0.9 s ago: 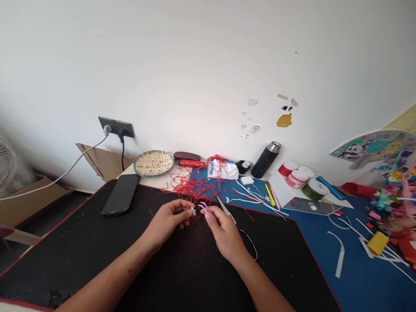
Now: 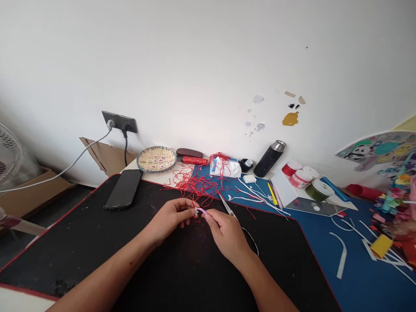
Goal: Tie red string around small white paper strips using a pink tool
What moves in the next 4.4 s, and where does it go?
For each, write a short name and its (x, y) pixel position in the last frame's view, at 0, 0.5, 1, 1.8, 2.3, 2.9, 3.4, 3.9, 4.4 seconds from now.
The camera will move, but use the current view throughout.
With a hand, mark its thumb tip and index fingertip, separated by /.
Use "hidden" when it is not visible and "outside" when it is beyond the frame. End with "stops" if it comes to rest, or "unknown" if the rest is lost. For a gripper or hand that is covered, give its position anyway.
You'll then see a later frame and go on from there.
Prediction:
pink curved tweezers: (205, 212) (203, 215) (203, 218) (205, 215) (205, 214) (205, 214) (211, 206) (214, 212) (213, 213)
small white paper strip bundle with red string: (196, 212) (196, 214) (195, 216) (198, 214) (199, 211) (199, 212) (199, 210) (203, 216) (203, 218)
left hand: (200, 211)/(199, 210) (200, 213)/(200, 213) (200, 214)/(200, 216) (203, 212)/(201, 212) (204, 211)/(202, 210) (204, 212)/(201, 209) (202, 209)/(199, 205) (207, 216)/(201, 210) (209, 217)/(201, 213)
right hand: (207, 213)/(201, 220) (207, 217)/(202, 222) (206, 219)/(201, 221) (206, 217)/(202, 223) (205, 213)/(200, 220) (206, 214)/(201, 222) (212, 208)/(205, 211) (207, 212)/(206, 220) (205, 216)/(205, 219)

